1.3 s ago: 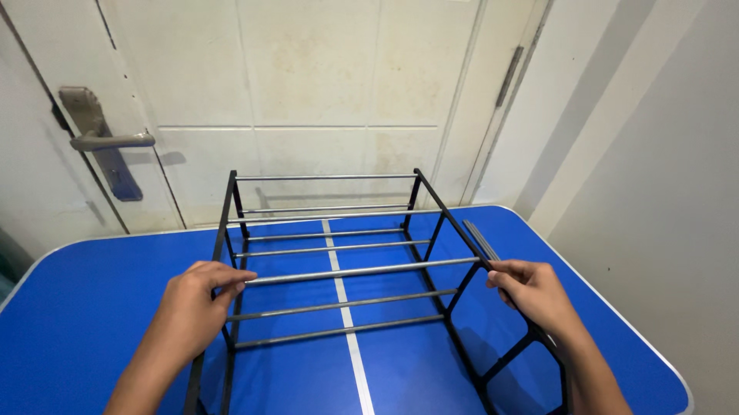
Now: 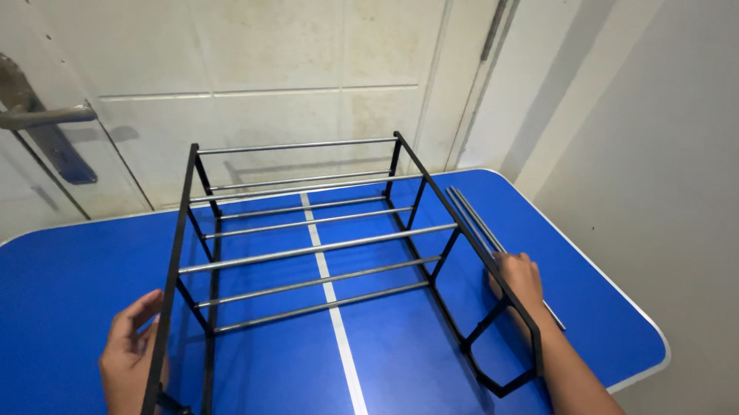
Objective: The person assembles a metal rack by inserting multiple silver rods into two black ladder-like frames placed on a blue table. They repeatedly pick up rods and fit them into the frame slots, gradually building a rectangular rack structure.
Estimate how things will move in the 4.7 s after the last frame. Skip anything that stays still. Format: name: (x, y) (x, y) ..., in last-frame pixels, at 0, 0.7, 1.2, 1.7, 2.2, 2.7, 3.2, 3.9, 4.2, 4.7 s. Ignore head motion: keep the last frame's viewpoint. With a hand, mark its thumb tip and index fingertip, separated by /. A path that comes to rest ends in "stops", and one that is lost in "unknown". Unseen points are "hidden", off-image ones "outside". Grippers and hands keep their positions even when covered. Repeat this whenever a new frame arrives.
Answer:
black-framed metal rack: (323, 259) (323, 260) (325, 267) (321, 253) (320, 251) (323, 259) (328, 259) (319, 249) (320, 241) (321, 238)
silver rod: (494, 254) (501, 251) (515, 260) (528, 269) (424, 295) (412, 337) (398, 347) (346, 328) (341, 317) (338, 312)
left hand: (161, 317)/(153, 296) (200, 310)/(189, 293) (218, 316)/(218, 312) (251, 330)/(253, 328) (289, 363)/(296, 336) (300, 382)/(312, 349) (299, 396)/(316, 392) (245, 349)/(258, 347) (227, 327)/(238, 334) (166, 311)/(235, 329)
right hand: (491, 265)/(494, 255) (502, 246)/(504, 245) (570, 243)/(564, 247) (559, 257)/(561, 262) (455, 283)/(456, 279) (440, 307)/(442, 306) (433, 311)/(434, 309) (429, 289)/(428, 282) (430, 283)/(430, 277) unknown

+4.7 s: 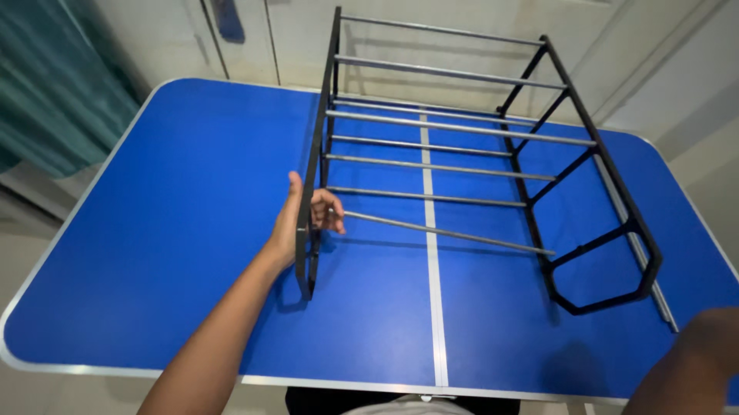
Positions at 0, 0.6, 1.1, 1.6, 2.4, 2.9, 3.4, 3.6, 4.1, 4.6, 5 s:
silver rod: (436, 231) (451, 224) (442, 246) (434, 255) (426, 249) stops
left hand: (287, 178)/(337, 215) (312, 194)/(325, 218) (313, 255)/(317, 249) (317, 257)/(314, 245) (328, 254)/(328, 240) (328, 248)/(326, 244) (331, 246)/(329, 245) (333, 247)/(331, 245) (333, 246)/(331, 244) (333, 243)/(332, 238) (333, 230)/(331, 203)

